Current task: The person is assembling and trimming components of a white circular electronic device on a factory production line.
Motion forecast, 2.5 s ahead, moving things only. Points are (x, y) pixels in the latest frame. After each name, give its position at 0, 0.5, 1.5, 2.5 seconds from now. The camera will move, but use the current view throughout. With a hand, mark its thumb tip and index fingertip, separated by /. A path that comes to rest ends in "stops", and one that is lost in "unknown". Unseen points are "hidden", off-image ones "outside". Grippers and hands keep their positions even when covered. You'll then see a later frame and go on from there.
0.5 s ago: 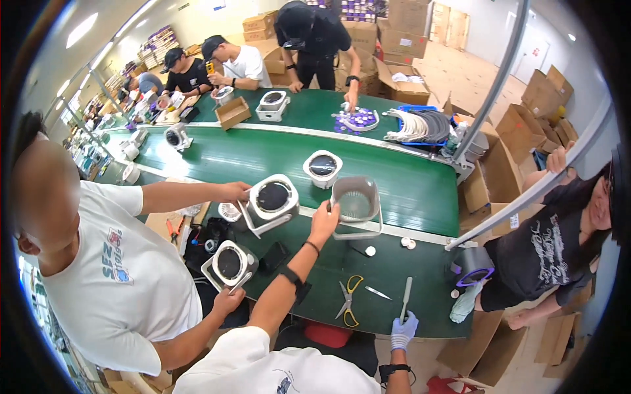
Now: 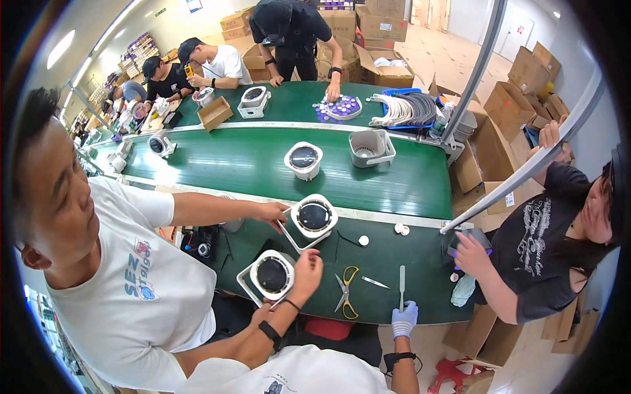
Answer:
white circular device with stand: (313, 219) (313, 219) (300, 202) (341, 283)
yellow-handled scissors: (346, 293) (346, 293) (390, 283) (394, 272)
flat metal file: (402, 287) (413, 287) stops
left hand: (320, 258)/(316, 251) (315, 268)/(313, 260) (278, 218)/(281, 209) (323, 306)/(314, 293)
right hand: (399, 311)/(407, 304) (408, 310)/(418, 303) (392, 298)/(406, 290) (382, 287)/(390, 279)

